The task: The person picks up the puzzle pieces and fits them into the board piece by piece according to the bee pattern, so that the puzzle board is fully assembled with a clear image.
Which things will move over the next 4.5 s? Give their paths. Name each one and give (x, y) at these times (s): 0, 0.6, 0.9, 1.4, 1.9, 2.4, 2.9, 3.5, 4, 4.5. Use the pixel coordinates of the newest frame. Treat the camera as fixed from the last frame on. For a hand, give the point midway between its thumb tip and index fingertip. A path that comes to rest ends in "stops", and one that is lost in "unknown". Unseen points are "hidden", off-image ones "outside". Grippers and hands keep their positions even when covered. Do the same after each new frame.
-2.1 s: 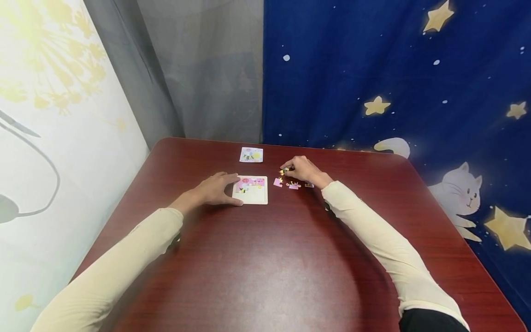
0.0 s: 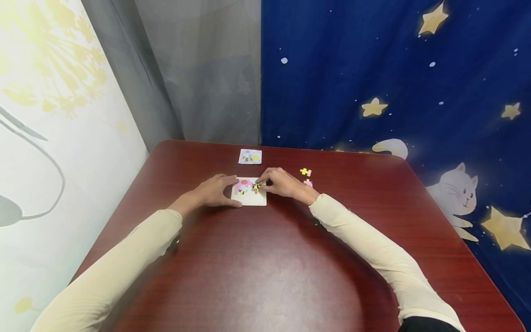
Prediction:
right hand: (253, 186) (248, 190) (245, 191) (244, 191) (244, 191) (252, 184) (269, 176) (289, 168) (300, 170) (297, 171)

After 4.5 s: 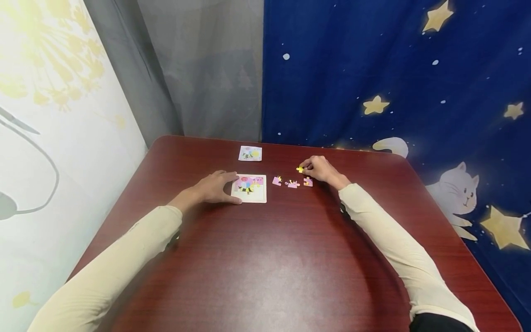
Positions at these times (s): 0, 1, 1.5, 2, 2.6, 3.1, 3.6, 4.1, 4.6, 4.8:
yellow and pink puzzle piece: (302, 170) (282, 173) (275, 176) (270, 180) (261, 186) (258, 187) stops
right hand: (297, 169) (277, 172) (270, 176) (264, 179) (256, 185) (252, 189) (251, 189) (251, 189) (253, 188) (260, 184)

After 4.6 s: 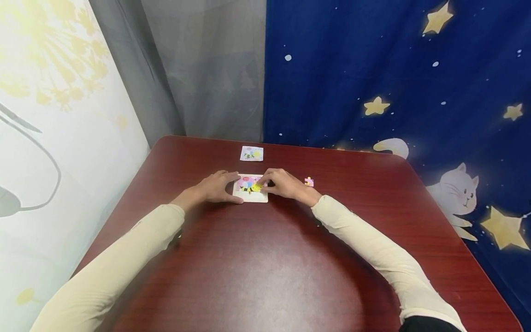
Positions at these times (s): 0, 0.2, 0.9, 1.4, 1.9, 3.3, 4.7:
pink corner puzzle piece: hidden hidden (278, 180) (275, 180) (265, 183) (243, 191) (241, 193)
right hand: (255, 187) (261, 183) (273, 181) (270, 181) (260, 183) (237, 193) (240, 192)

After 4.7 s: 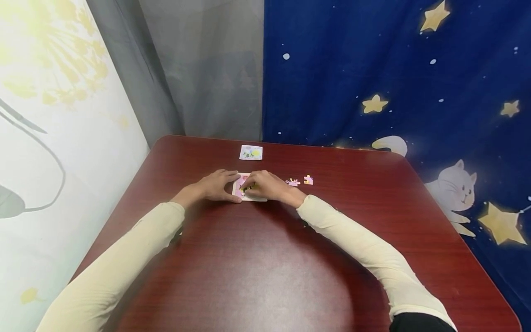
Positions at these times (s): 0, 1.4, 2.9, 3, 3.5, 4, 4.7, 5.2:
pink edge puzzle piece with tabs: (293, 183) (292, 183) (283, 186) (282, 187) (277, 186) (266, 187) (256, 189) (251, 193)
right hand: (239, 191) (287, 177) (276, 185) (275, 187) (271, 187) (259, 188) (248, 190) (243, 193)

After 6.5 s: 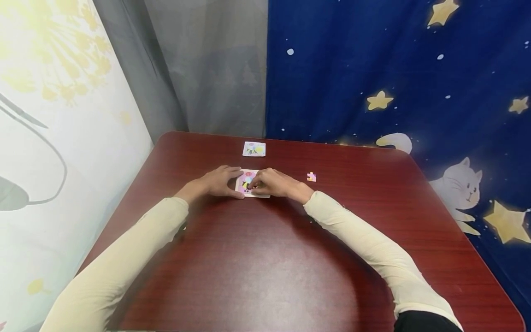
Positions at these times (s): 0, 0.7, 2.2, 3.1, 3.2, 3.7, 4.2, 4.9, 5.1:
pink corner puzzle piece with orange spot: (311, 177) (311, 177) (311, 177) (311, 177) (311, 177) (311, 178) (308, 179) (288, 184) (283, 183)
right hand: (245, 190) (246, 191) (254, 186) (299, 172) (303, 172) (306, 177) (303, 179) (283, 184) (276, 184)

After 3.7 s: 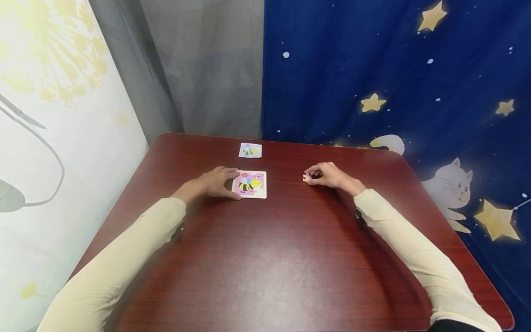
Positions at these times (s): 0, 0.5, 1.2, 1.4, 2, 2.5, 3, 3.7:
pink corner puzzle piece with orange spot: (307, 178) (303, 179) (284, 184) (279, 184) (263, 190) stops
right hand: (302, 178) (298, 180) (279, 185) (273, 185) (257, 191) stops

